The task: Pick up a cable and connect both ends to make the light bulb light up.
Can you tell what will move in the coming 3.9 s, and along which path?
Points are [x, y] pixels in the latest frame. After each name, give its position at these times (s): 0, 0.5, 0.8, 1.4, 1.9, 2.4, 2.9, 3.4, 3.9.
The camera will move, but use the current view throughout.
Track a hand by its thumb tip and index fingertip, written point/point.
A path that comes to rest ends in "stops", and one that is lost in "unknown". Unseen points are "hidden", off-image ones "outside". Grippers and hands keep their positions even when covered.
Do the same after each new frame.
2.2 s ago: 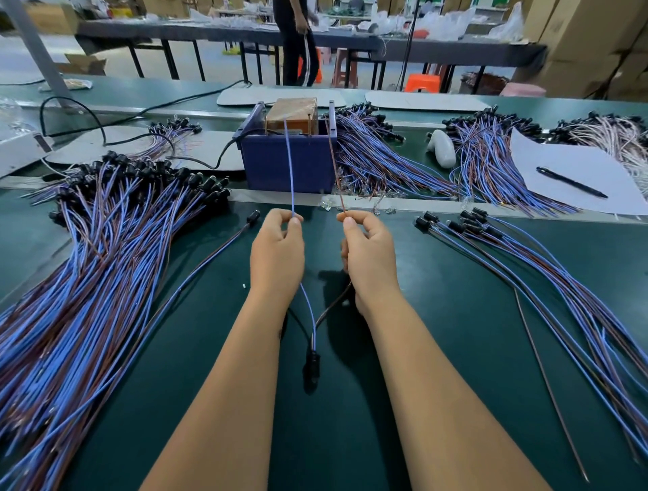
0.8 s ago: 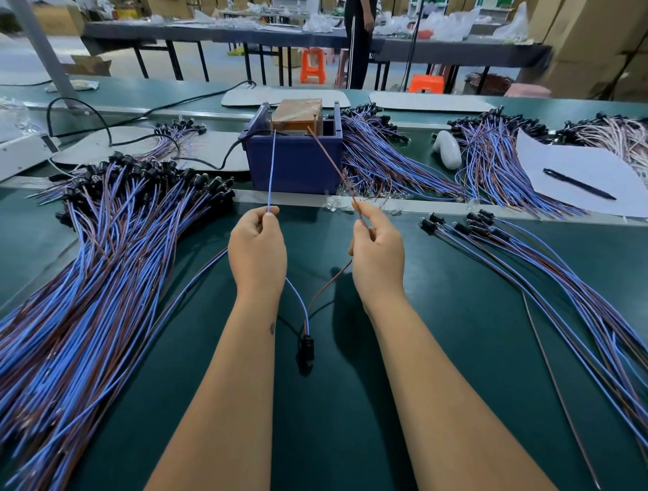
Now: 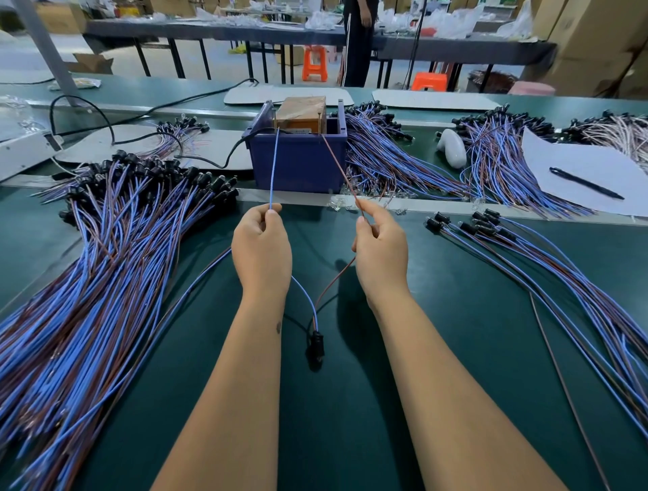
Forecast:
blue and brown cable with bulb socket: [294, 277] [289, 278] [287, 280] [283, 278] [281, 278] [282, 276] [316, 263] [307, 211] [391, 266]
left hand: [266, 216]/[282, 206] [259, 222]/[274, 212] [253, 226]/[268, 212] [251, 228]/[268, 215] [249, 229]/[265, 214] [251, 223]/[267, 210] [319, 213]/[334, 214] [298, 202]/[291, 208] [358, 268]/[372, 269]
right hand: [364, 218]/[355, 195] [360, 219]/[349, 198] [359, 219]/[349, 197] [360, 220]/[348, 198] [359, 219]/[350, 196] [361, 218]/[356, 207] [332, 222]/[320, 214] [331, 213]/[317, 197] [398, 218]/[381, 221]

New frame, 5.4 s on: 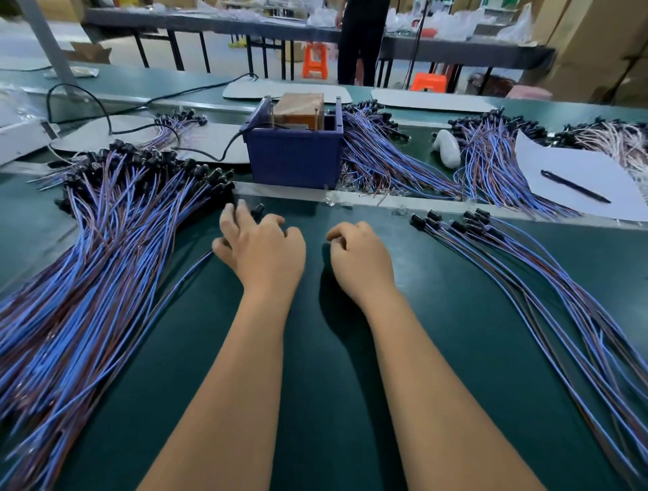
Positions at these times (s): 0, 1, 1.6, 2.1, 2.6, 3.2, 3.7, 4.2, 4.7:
blue and brown cable with bulb socket: [168, 298] [249, 298] [264, 252] [363, 225] [329, 257] [324, 266] [302, 252] [291, 253] [288, 254]
left hand: [283, 231]/[281, 224] [347, 236]/[379, 231] [360, 249]/[388, 249] [370, 267]/[389, 268] [309, 214]/[323, 218] [323, 218]/[330, 218] [290, 210]/[295, 211] [280, 208]/[285, 209] [279, 208]/[284, 209]
right hand: [340, 239]/[326, 238] [356, 199]/[309, 216] [375, 203]/[320, 213] [362, 213]/[344, 216] [318, 239]/[324, 225] [321, 229]/[317, 232] [341, 223]/[336, 221] [334, 226]/[326, 225] [329, 227]/[321, 224]

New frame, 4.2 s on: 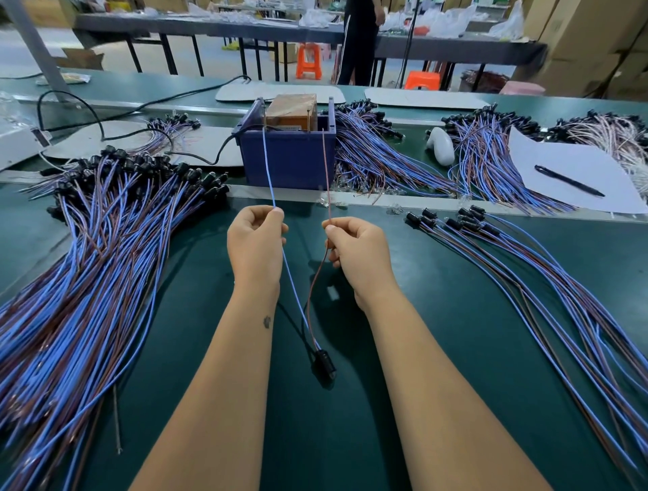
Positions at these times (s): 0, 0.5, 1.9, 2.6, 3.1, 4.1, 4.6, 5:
blue and brown cable with bulb socket: [285, 255] [282, 256] [275, 264] [275, 264] [274, 266] [291, 215] [371, 261] [431, 306]
left hand: [274, 210]/[279, 211] [273, 210]/[278, 211] [267, 206]/[272, 206] [265, 203]/[271, 206] [263, 203]/[270, 204] [284, 196]/[279, 206] [366, 285]/[367, 281] [335, 270]/[370, 263]
right hand: [329, 227]/[320, 226] [324, 228]/[315, 225] [324, 228]/[315, 224] [323, 228]/[314, 224] [323, 228]/[314, 223] [287, 243]/[291, 204] [365, 214]/[356, 225] [413, 229]/[413, 238]

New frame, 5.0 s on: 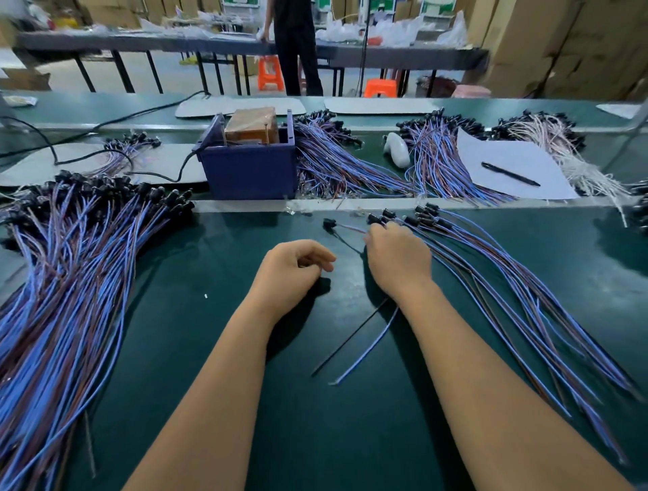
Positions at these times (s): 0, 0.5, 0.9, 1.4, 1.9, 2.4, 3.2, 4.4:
blue and brown cable with bulb socket: [397, 299] [509, 263] hidden hidden hidden hidden hidden hidden
blue and brown cable with bulb socket: hidden hidden hidden hidden hidden hidden [266, 258] [297, 261]
left hand: [303, 273]/[334, 264] [309, 271]/[336, 264] [307, 271]/[336, 264] [212, 242]/[224, 231] [174, 240]/[141, 221] [166, 216]/[168, 213] [341, 234]/[357, 224] [183, 238]/[207, 233]
right hand: [373, 229]/[375, 237] [452, 240]/[441, 230] [413, 236]/[424, 232] [291, 246]/[286, 242] [293, 244]/[284, 248] [294, 242]/[282, 248] [310, 219]/[301, 214] [287, 235]/[276, 227]

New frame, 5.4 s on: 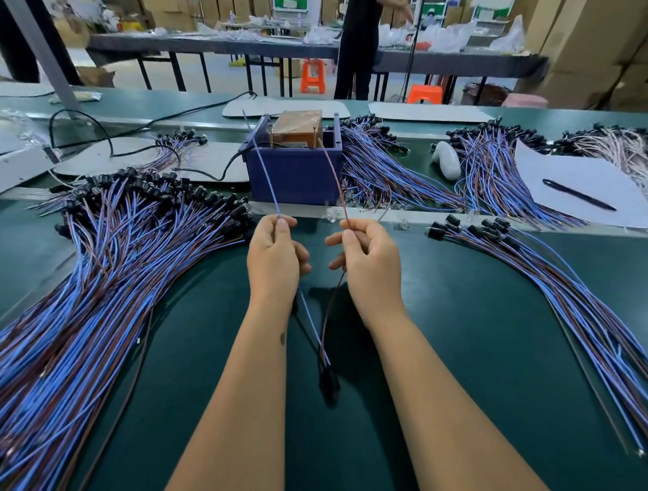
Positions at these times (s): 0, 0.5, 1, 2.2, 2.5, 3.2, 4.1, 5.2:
blue and brown cable with bulb socket: [298, 278] [299, 286] [285, 284] [285, 283] [286, 284] [287, 282] [323, 224] [545, 303]
left hand: [277, 222]/[295, 226] [284, 230]/[300, 226] [266, 229]/[281, 220] [259, 229]/[276, 221] [261, 228]/[276, 220] [266, 227]/[282, 221] [306, 217]/[304, 224] [373, 280]/[397, 286]
right hand: [349, 232]/[341, 226] [351, 230]/[342, 220] [347, 231]/[339, 220] [347, 232]/[338, 219] [347, 231]/[339, 219] [348, 230]/[339, 218] [371, 211]/[348, 206] [451, 246]/[453, 236]

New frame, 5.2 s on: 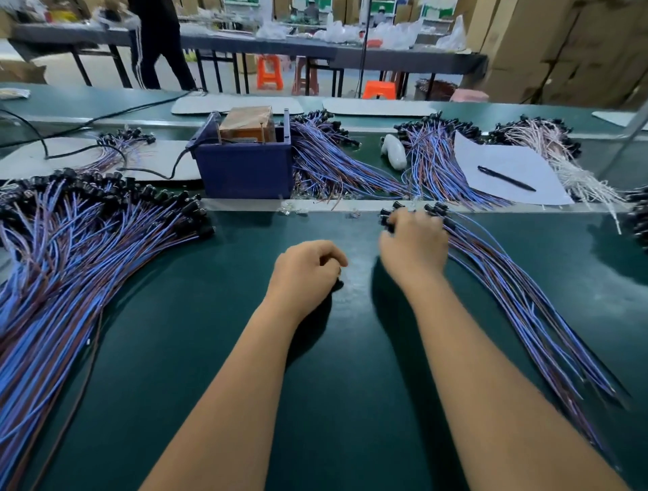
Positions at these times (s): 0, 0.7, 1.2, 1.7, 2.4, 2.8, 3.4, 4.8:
blue and brown cable with bulb socket: hidden hidden hidden [145, 261] [283, 203] [261, 227] [266, 256] [242, 264]
left hand: [324, 265]/[345, 268] [230, 245]/[213, 230] [221, 247]/[206, 240] [230, 203]/[259, 202] [251, 216]/[276, 229] [252, 219]/[260, 200] [273, 228]/[283, 227] [226, 226]/[233, 218]
right hand: [394, 229]/[397, 220] [317, 243]/[311, 240] [311, 242]/[305, 243] [280, 217]/[257, 230] [303, 219]/[292, 216] [268, 257]/[266, 256] [267, 242]/[263, 253] [285, 233]/[274, 232]

